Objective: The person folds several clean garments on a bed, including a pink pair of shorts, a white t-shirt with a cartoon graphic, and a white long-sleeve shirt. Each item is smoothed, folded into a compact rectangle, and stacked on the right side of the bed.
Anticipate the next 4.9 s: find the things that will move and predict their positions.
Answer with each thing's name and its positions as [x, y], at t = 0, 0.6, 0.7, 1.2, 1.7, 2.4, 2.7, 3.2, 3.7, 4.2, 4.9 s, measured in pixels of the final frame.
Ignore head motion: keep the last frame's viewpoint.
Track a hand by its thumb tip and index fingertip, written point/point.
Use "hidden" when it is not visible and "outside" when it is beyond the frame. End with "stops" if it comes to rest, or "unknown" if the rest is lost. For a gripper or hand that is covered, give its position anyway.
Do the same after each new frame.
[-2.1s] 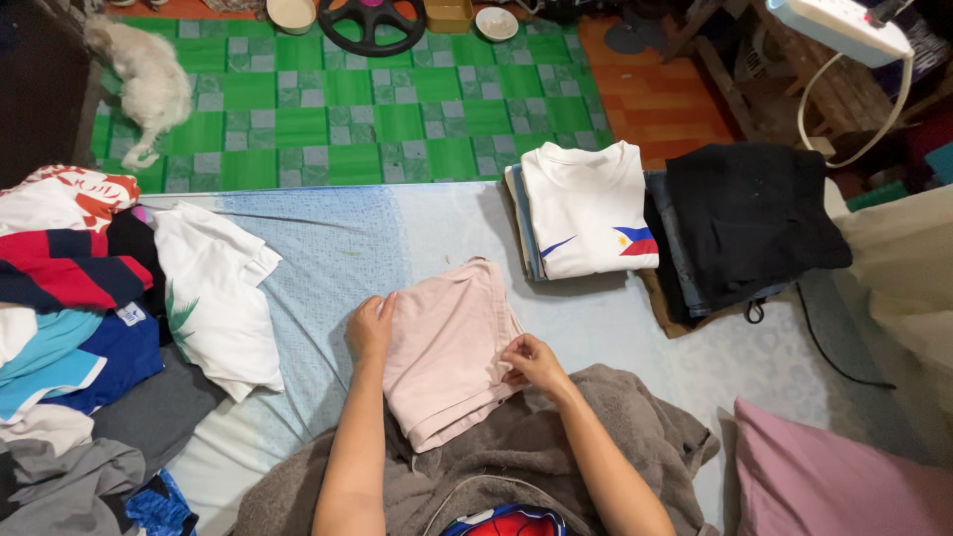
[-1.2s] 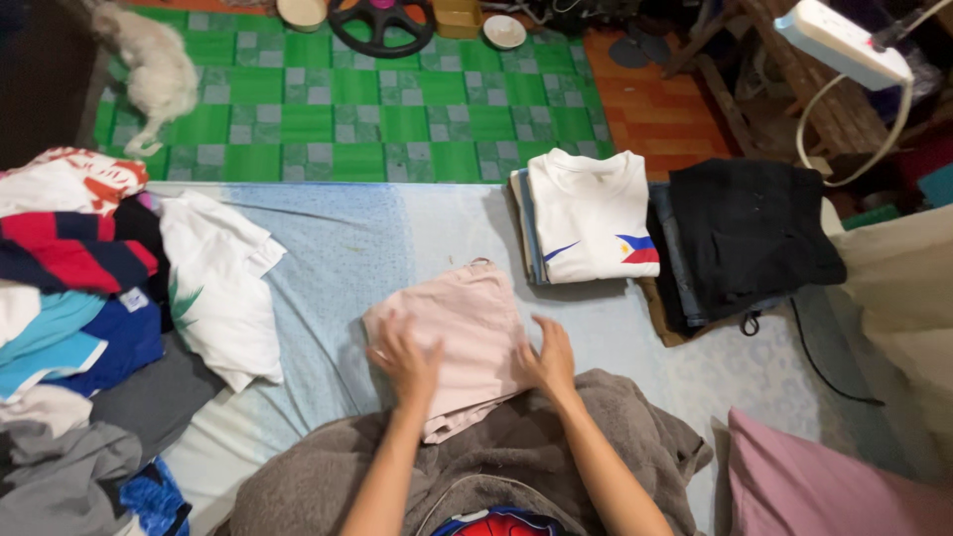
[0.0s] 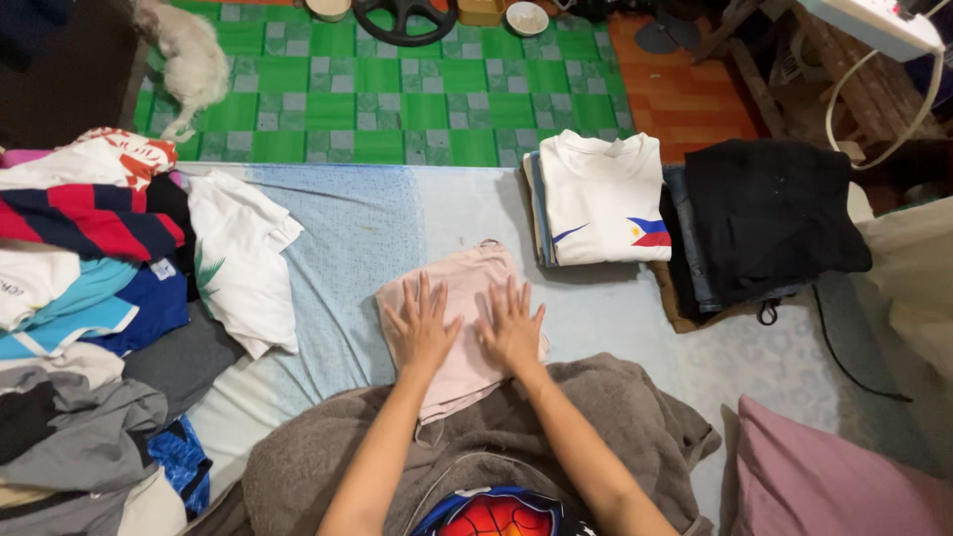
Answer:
pink shorts: [459, 331] [459, 331] [459, 331] [458, 318] [448, 320] [444, 324] [465, 334] [465, 329] [455, 327] [459, 338] [705, 252]
left hand: [462, 317]/[440, 278] [468, 303]/[443, 264] [478, 317]/[449, 275] [508, 390]/[497, 334] [490, 373]/[484, 331] [434, 330]/[422, 307] [450, 356]/[447, 321] [391, 318]/[395, 288] [417, 307]/[395, 291] [424, 331]/[402, 307] [618, 263]/[599, 241]
right hand: [477, 323]/[493, 285] [479, 326]/[494, 290] [481, 325]/[495, 290] [518, 310]/[539, 283] [501, 304]/[508, 282] [509, 292]/[521, 251] [532, 296]/[504, 279] [530, 311]/[512, 295] [498, 311]/[495, 294] [503, 320]/[495, 306] [764, 266]/[737, 255]

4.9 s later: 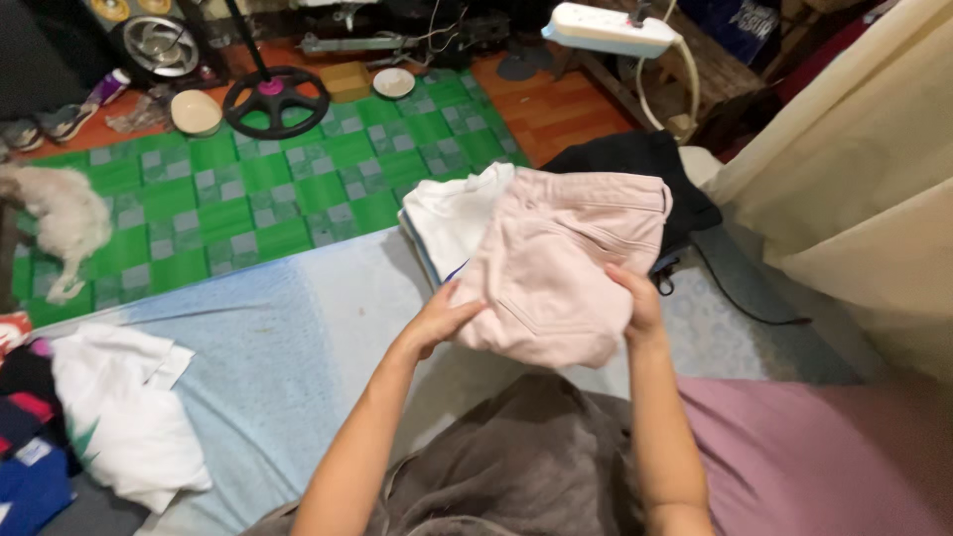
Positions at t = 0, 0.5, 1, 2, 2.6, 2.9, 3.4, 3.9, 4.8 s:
pink shorts: [563, 265] [657, 202] [669, 158] [667, 149] [659, 163] stops
white and blue power strip: [610, 30] [610, 30] [610, 30] [610, 30] [610, 30] hidden hidden hidden [580, 112]
left hand: [480, 303]/[466, 283] [536, 221]/[527, 195] [582, 164]/[564, 159] [605, 236]/[560, 216] [589, 352]/[588, 337] [559, 347]/[560, 332] [549, 348]/[550, 331] [489, 352]/[487, 334] [517, 259]/[513, 240]
right hand: [610, 266]/[589, 260] [708, 216]/[694, 195] [708, 195]/[697, 185] [690, 192]/[729, 161] [617, 211]/[634, 183] [620, 210]/[635, 189] [620, 214]/[636, 192] [608, 210]/[613, 191] [653, 56]/[652, 57]

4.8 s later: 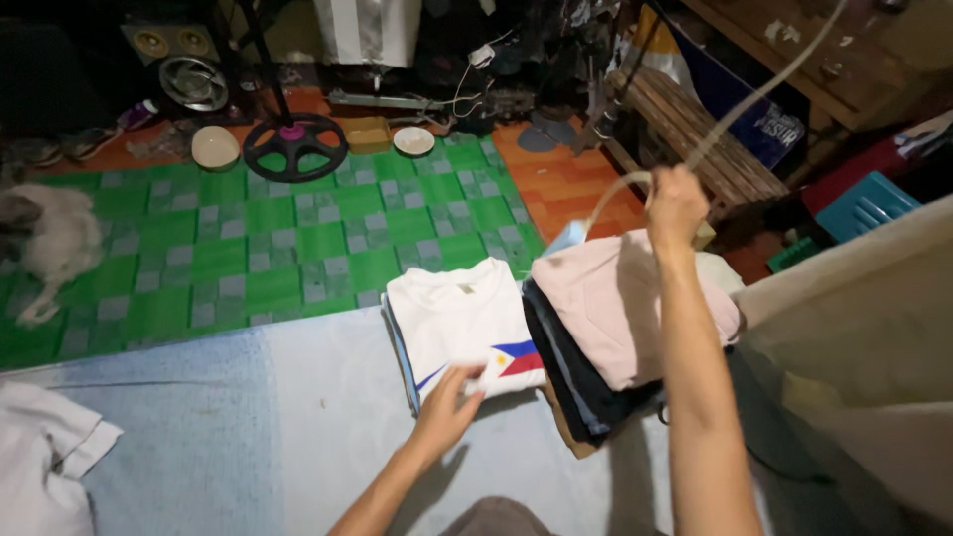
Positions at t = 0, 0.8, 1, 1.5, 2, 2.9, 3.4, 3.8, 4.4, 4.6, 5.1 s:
white and blue power strip: [566, 238] [510, 346] [523, 365] [517, 291] [541, 274] [600, 290] [708, 273] [799, 220] [701, 191] [641, 174] [641, 174]
black plug with cord: [633, 140] [633, 140] [640, 141] [590, 202] [563, 253] [626, 323] [784, 313] [874, 242] [539, 303] stops
left hand: [480, 392]/[480, 368] [535, 346]/[501, 316] [498, 321]/[480, 307] [474, 243]/[476, 216] [484, 227]/[472, 183] [555, 233]/[521, 192] [667, 271]/[623, 218] [566, 392]/[576, 367] [417, 490]/[427, 465] [410, 500]/[418, 473] [382, 504]/[388, 475]
right hand: [656, 180]/[654, 180] [635, 219]/[645, 189] [622, 139]/[669, 105] [606, 183]/[604, 178] [570, 225]/[583, 220] [601, 247]/[619, 245] [703, 239]/[716, 220] [784, 191]/[802, 167] [679, 205]/[804, 153] [670, 210]/[774, 151] [644, 190]/[681, 166]

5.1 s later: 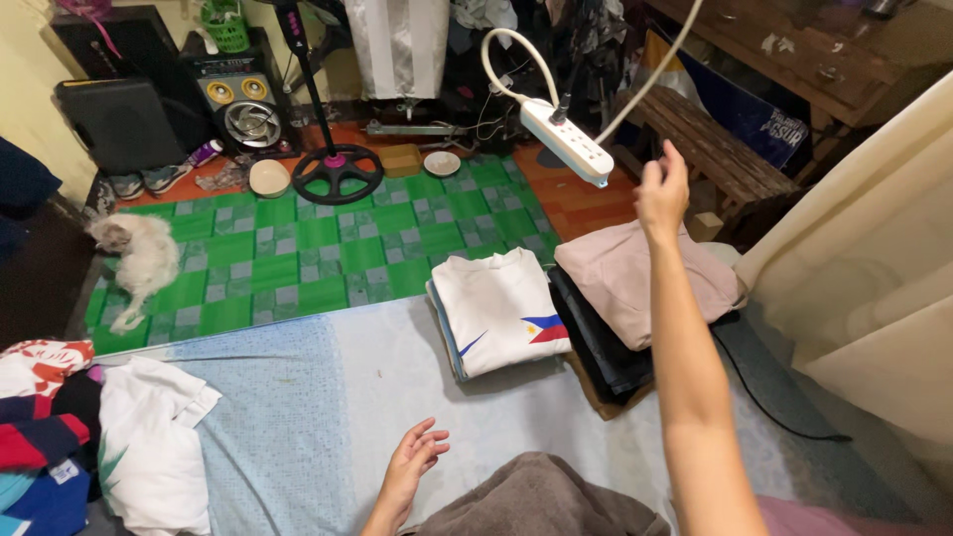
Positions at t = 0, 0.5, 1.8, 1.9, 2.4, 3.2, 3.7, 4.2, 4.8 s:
white and blue power strip: [566, 141] [620, 158] [603, 171] stops
left hand: [431, 441]/[434, 421] [412, 448]/[418, 429] [348, 425]/[350, 402] [341, 417]/[339, 389] [276, 441]/[262, 412] outside outside outside outside
right hand: [645, 160]/[675, 139] [643, 176]/[654, 162] [667, 206]/[700, 204] [609, 241]/[624, 226] [339, 422]/[327, 411] [63, 478]/[16, 458] [10, 474]/outside outside outside

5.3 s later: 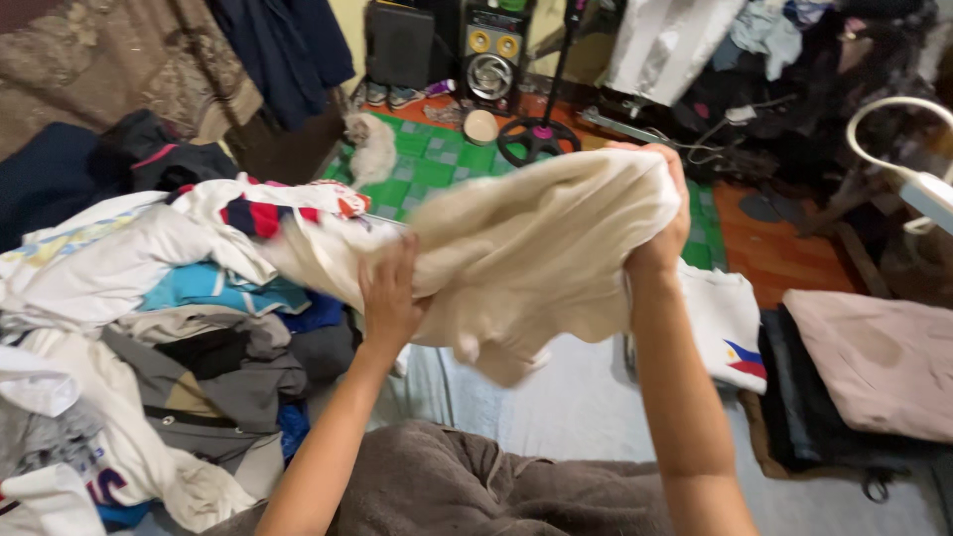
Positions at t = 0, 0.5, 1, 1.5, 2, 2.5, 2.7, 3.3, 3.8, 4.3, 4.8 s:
white t-shirt with cartoon graphic: [514, 261] [598, 299] [530, 370] [535, 379] [530, 358] [514, 360] [511, 363] [526, 385] [525, 354] [595, 283] [549, 399]
left hand: [436, 293]/[413, 241] [446, 297]/[457, 291] [486, 390]/[467, 347] [464, 349]/[458, 338] [465, 305]/[457, 299] [529, 394]/[483, 357] [577, 438]/[542, 374] [526, 373]/[529, 339] [531, 298]/[536, 261] [516, 143]/[527, 119] [428, 348]/[426, 337]
right hand: [648, 168]/[635, 160] [777, 226]/[779, 214] [552, 376]/[553, 341] [545, 385]/[551, 361] [588, 377]/[591, 352] [581, 401]/[580, 397] [563, 395]/[566, 395] [567, 398]/[588, 351] [528, 395]/[522, 385] [759, 302]/[747, 293] [681, 421]/[670, 400]

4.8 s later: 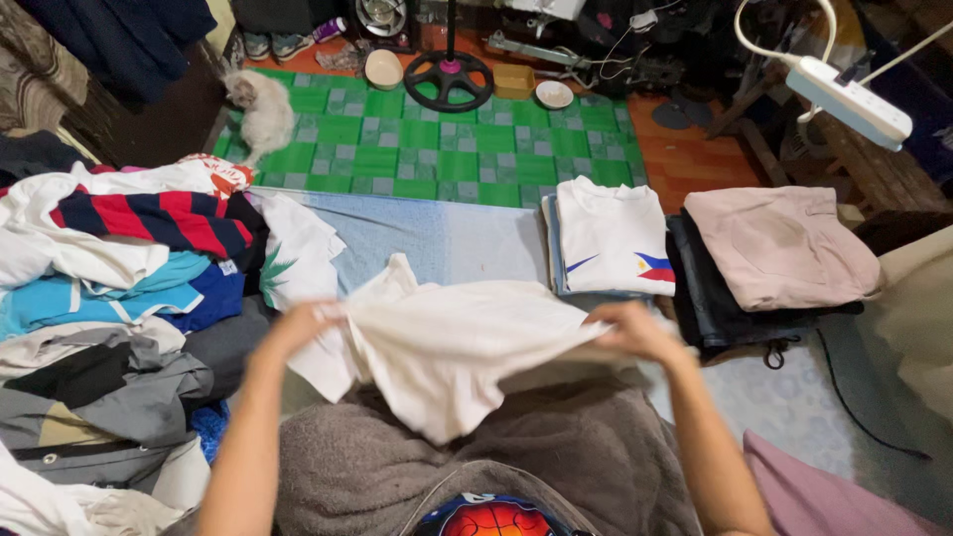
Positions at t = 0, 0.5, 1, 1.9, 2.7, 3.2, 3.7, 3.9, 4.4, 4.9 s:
white t-shirt with cartoon graphic: [462, 345] [473, 358] [481, 343] [463, 325] [477, 320] [470, 272] [465, 251] [465, 263] [472, 291] [454, 293]
left hand: [346, 318]/[344, 307] [380, 417]/[393, 397] [359, 352]/[363, 357] [348, 320]/[368, 325] [358, 309]/[353, 306] [213, 198]/[213, 191] [171, 177]/[167, 174] [192, 202]/[183, 196] [229, 254]/[228, 221] [165, 249]/[154, 242]
right hand: [595, 341]/[585, 324] [618, 408]/[616, 389] [630, 352]/[628, 355] [559, 329]/[554, 331] [581, 315]/[591, 316] [706, 228]/[707, 218] [745, 189]/[754, 183] [719, 205]/[724, 202] [723, 217]/[754, 201] [702, 246]/[707, 236]

